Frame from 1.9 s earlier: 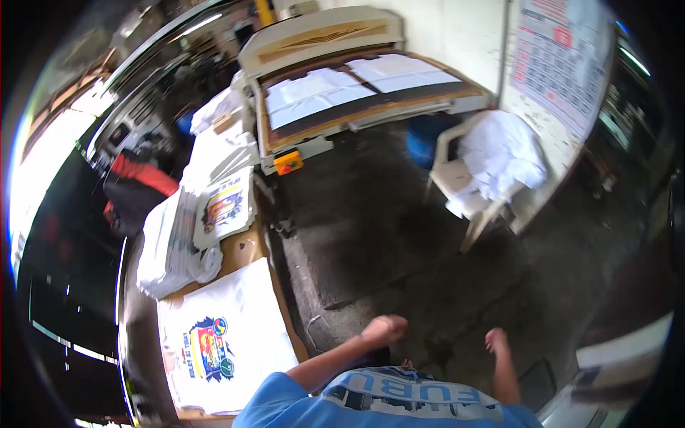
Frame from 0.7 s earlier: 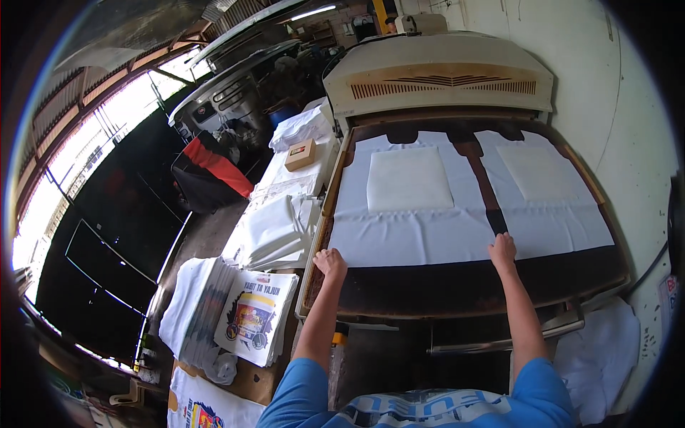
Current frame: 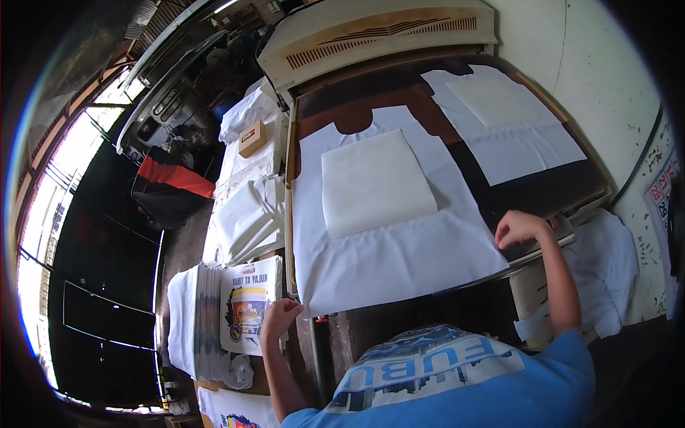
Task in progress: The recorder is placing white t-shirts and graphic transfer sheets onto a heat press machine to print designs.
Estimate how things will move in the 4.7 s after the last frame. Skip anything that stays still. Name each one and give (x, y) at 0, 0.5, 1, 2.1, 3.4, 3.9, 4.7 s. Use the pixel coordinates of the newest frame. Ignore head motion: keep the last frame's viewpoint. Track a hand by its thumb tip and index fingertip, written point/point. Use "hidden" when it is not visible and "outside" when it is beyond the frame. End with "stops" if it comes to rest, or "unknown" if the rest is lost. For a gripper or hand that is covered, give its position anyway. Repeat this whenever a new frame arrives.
white printed shirt panel: (385, 219) (355, 199) stops
white printed shirt panel: (503, 123) (507, 122) (504, 175) (496, 178) stops
graphic transfer sheet: (377, 184) (375, 185) (372, 197) (365, 268) hidden hidden hidden
graphic transfer sheet: (492, 102) (492, 102) (492, 144) (498, 163) (372, 272) (371, 277) (245, 294)
left hand: (299, 301)/(294, 302) (333, 229)/(322, 228) (330, 244)/(321, 238) (347, 335)/(344, 329) (366, 337)/(372, 337) (356, 339)/(366, 334) (272, 368)/(264, 373)
right hand: (502, 239)/(502, 236) (497, 178)/(501, 177) (493, 257)/(494, 257) (471, 207)/(473, 203) (383, 350)/(385, 348) (409, 311)/(400, 312) (204, 243)/(207, 247)

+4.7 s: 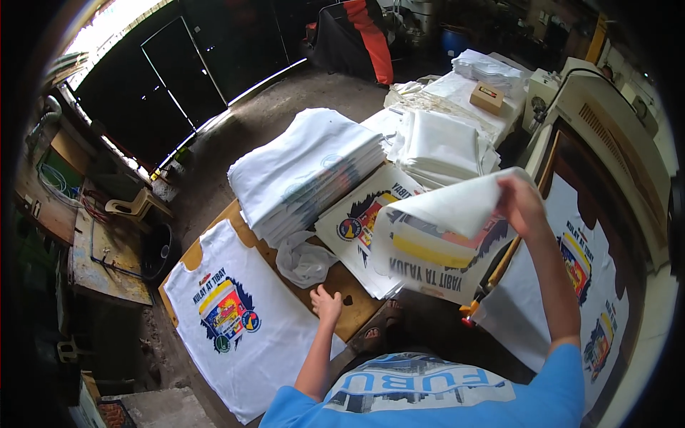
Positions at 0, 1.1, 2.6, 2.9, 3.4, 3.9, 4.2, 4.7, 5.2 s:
white printed shirt panel: (551, 267) (551, 267) (551, 267) (551, 267) (551, 267) (551, 267) (551, 267) (552, 211) (566, 222)
white printed shirt panel: (603, 337) (603, 337) (582, 359) (585, 357) (632, 277) (604, 264) (554, 285) (551, 293) (548, 307)
graphic transfer sheet: (444, 235) (441, 149) stops
left hand: (341, 292)/(324, 286) (343, 306)/(310, 306) (527, 387)/(527, 387) (536, 389)/(531, 389) (642, 219)/(642, 217) (564, 229)/(561, 225) (482, 287)/(476, 284) (480, 301)/(473, 298) (464, 312)/(457, 315)
right hand: (506, 175)/(499, 179) (433, 174)/(431, 177) (557, 427)/(559, 418) outside/(564, 427) unknown

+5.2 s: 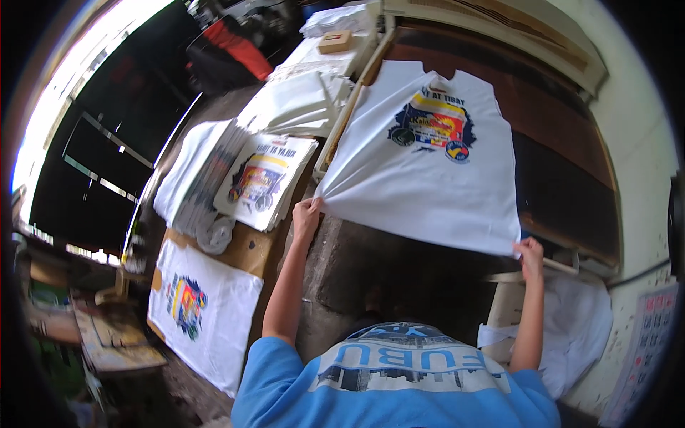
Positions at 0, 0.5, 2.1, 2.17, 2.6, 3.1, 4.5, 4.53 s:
white printed shirt panel: (391, 80) (310, 257) hidden hidden hidden hidden hidden hidden
white printed shirt panel: (430, 160) (385, 302) (181, 400) (182, 386) (110, 311) (167, 328) (146, 408) (146, 408)
left hand: (320, 200)/(323, 208) (342, 378)/(343, 384) outside (146, 421)/(149, 419) (105, 389)/(105, 385) (207, 385)/(211, 386) (287, 365)/(288, 362) (294, 369)/(294, 365)
right hand: (515, 247)/(520, 246) (468, 307)/(471, 307) (150, 257)/(149, 254) (148, 263)/(147, 260) (112, 211)/(111, 215) (235, 256)/(238, 258) outside outside

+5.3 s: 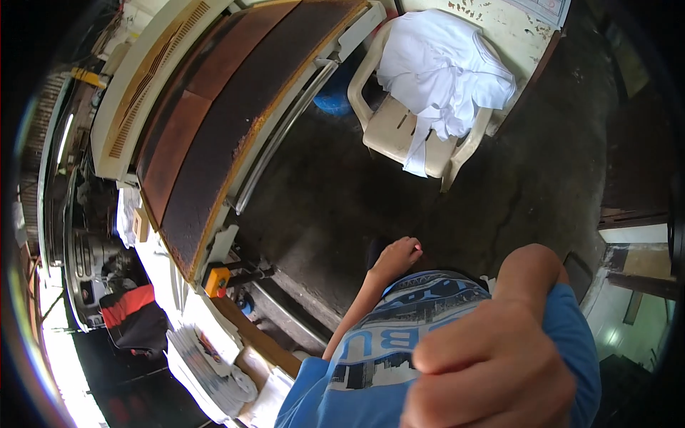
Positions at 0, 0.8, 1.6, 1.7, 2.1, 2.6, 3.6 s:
plain white shirt panel: hidden (430, 57) (430, 57) (429, 48) (422, 48) (407, 27) (242, 150)
left hand: (416, 251)/(413, 248) (363, 191)/(363, 190) (396, 66)/(394, 64) (406, 41)/(401, 37) (413, 3)/(411, 2) outside (150, 170)/(152, 160)
right hand: outside (404, 115)/(401, 102) (472, 50)/(473, 48) (449, 25)/(451, 24) outside outside outside

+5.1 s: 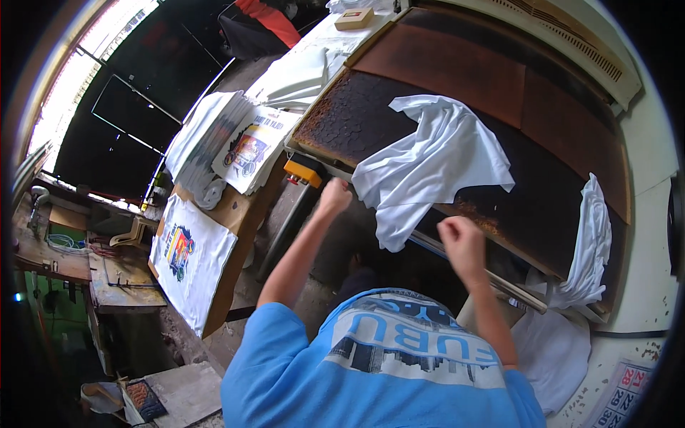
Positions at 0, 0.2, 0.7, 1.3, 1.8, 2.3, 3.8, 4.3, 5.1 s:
plain white shirt panel: (433, 160) (430, 158) (398, 156) (353, 66) (350, 40) (368, 24) (447, 71) (439, 87) (438, 93)
left hand: (346, 190)/(344, 182) (360, 195)/(351, 184) (340, 176)/(340, 180) (234, 11)/(246, 8) outside outside (357, 55)/(361, 42) (345, 93)/(352, 92) (323, 102)/(325, 99)
right hand: (447, 224)/(450, 226) (384, 229)/(399, 226) (405, 214)/(408, 215) (570, 129)/(559, 109) (531, 64)/(535, 60) (599, 57)/(587, 49) (528, 98)/(526, 104) (507, 151)/(512, 159) (511, 178)/(517, 184)

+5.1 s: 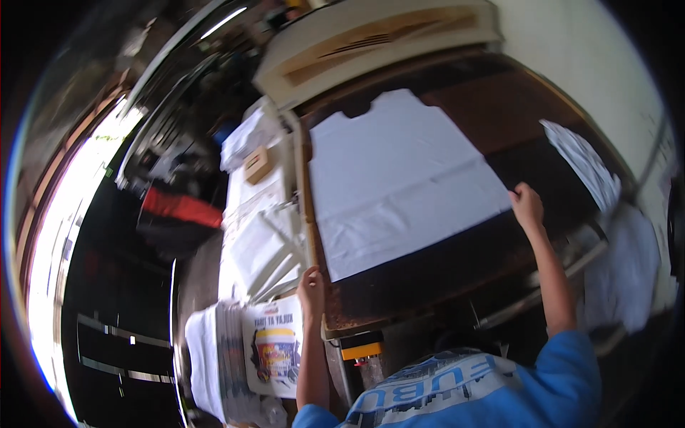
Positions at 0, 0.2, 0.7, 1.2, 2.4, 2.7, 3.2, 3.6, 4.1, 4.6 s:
plain white shirt panel: (583, 163) (583, 163) (583, 163) (582, 171) (608, 159) (603, 123) (556, 205) (561, 205) (592, 187) (604, 189)
left hand: (317, 275)/(316, 269) (332, 284)/(333, 276) (450, 296)/(454, 290) (601, 226)/(600, 221) (606, 93)/(598, 84) (561, 87)/(551, 77) (501, 266)/(492, 263) (513, 254)/(507, 252) (582, 252)/(578, 248) (486, 216)/(494, 197)
right hand: (513, 193)/(519, 192) (526, 223)/(530, 224) (604, 233)/(605, 233) (596, 211)/(593, 211) (624, 176)/(622, 171) (650, 163)/(652, 161) (597, 219)/(594, 222) (598, 211)/(590, 214) (559, 217)/(556, 227) unknown

